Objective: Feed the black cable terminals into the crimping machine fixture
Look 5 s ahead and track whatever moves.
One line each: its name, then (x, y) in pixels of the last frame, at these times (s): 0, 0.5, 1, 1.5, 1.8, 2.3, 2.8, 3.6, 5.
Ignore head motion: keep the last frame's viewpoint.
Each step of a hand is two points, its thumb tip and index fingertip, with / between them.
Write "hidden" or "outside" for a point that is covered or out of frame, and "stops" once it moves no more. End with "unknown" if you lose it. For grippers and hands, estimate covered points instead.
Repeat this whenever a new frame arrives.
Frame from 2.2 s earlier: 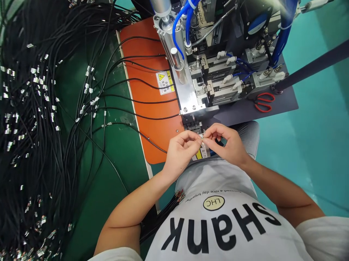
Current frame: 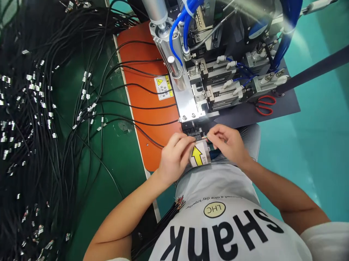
single black cable: (137, 126) (139, 123) (140, 122) (140, 122) (140, 122) (139, 122) (140, 123) (141, 120) (143, 122)
left hand: (194, 148)/(198, 142) (187, 138)/(195, 132) (186, 138)/(195, 132) (187, 138)/(196, 132) (187, 137)/(196, 131) (188, 137)/(195, 131) (187, 136)/(194, 132) (187, 138)/(195, 132) (186, 140)/(195, 132)
right hand: (206, 138)/(209, 141) (201, 127)/(203, 130) (201, 128)/(204, 130) (202, 128)/(204, 130) (202, 128)/(204, 130) (201, 127)/(203, 129) (199, 127)/(200, 128) (203, 133)/(203, 134) (208, 129)/(207, 128)

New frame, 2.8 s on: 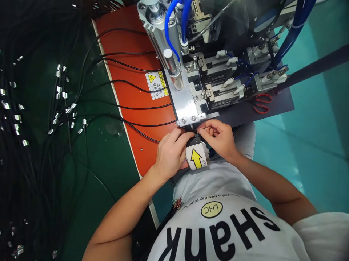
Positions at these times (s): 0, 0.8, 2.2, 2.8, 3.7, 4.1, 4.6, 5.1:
single black cable: (131, 126) (132, 123) (136, 126) (133, 125) (116, 153) stops
bundle of black cables: (154, 234) (154, 234) (154, 234) (154, 234) (154, 234) outside (66, 256) (113, 210)
left hand: (186, 140)/(193, 134) (187, 142)/(194, 135) (185, 144)/(195, 135) (186, 146)/(197, 136) (103, 227)/(112, 215) outside unknown
right hand: (199, 129)/(200, 130) (203, 135)/(203, 137) (209, 131)/(207, 130) (201, 129)/(204, 133) unknown

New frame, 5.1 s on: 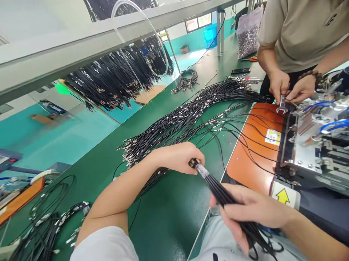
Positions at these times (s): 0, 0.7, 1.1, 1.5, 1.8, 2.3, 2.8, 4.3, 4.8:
bundle of black cables: (202, 170) (190, 174) (183, 187) (182, 202) (182, 215) (181, 194) (192, 179) (209, 174) (203, 171)
left hand: (197, 172)/(203, 169) (205, 156)/(203, 157) (202, 178)/(209, 170) (209, 175)/(210, 184) (209, 181)/(208, 191) (217, 170)/(214, 173) (221, 191)/(216, 191) (203, 166)/(210, 167) unknown
right hand: (226, 207)/(215, 204) (215, 190)/(219, 198) (227, 201)/(216, 197) (235, 206)/(223, 204) (238, 209)/(225, 205) (237, 214)/(230, 214) (236, 203)/(239, 209) (239, 206)/(235, 211) unknown

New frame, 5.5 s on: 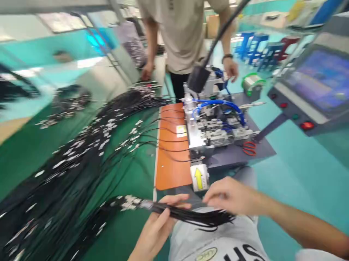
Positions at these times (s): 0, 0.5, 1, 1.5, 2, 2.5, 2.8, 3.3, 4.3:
bundle of black cables: (134, 203) (137, 191) (139, 202) (139, 203) (141, 206) (144, 210) (145, 211) (146, 213) (142, 202)
red-handled scissors: (249, 148) (228, 166) (205, 185) (180, 207) (182, 208) (187, 213) (188, 215) (188, 219) (248, 153)
left hand: (171, 206)/(180, 199) (172, 200)/(179, 192) (180, 203)/(184, 195) (179, 203)/(183, 195) (181, 209)/(185, 197) (184, 212)/(188, 199) (185, 213)/(188, 201) (186, 215)/(190, 203) (173, 200)/(188, 199)

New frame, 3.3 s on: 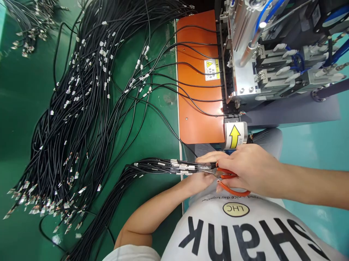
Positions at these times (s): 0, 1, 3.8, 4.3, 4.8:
bundle of black cables: (176, 167) (174, 160) (135, 178) (161, 153) (132, 169)
red-handled scissors: (226, 178) (294, 110) stops
left hand: (226, 175)/(227, 163) (217, 162)/(234, 162) unknown
right hand: (221, 175)/(230, 173) (293, 139)/(290, 129) (210, 226)/(202, 187) (239, 203)/(221, 173) (169, 191)/(170, 184)

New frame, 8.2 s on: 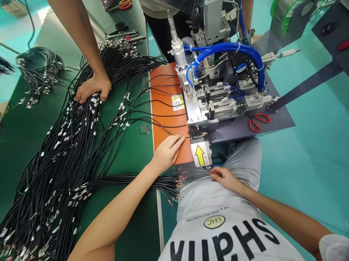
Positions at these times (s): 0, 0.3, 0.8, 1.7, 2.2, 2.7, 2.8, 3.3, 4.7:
bundle of black cables: (83, 191) (83, 191) (83, 191) (78, 193) (81, 202) (98, 178) (89, 169) (88, 170) (86, 170)
left hand: (178, 149)/(186, 138) (178, 149)/(186, 138) (177, 148)/(184, 135) (128, 191)/(134, 179) (98, 201)/(86, 183) (80, 200)/(78, 194) (67, 192)/(64, 188) (108, 181)/(116, 172) (121, 186)/(133, 180)
right hand: (212, 175)/(210, 176) (211, 175)/(209, 176) (210, 171)/(208, 173) (208, 194)/(202, 189) (143, 196)/(142, 186) (148, 196)/(150, 188) (139, 193)/(142, 187) (136, 199)/(150, 199) (154, 196)/(150, 195)

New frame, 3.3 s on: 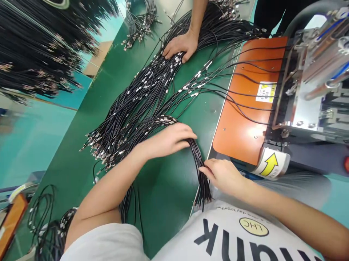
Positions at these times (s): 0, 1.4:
left hand: (185, 140)/(190, 135) (203, 153)/(211, 153)
right hand: (202, 169)/(209, 175) (220, 178)/(212, 173)

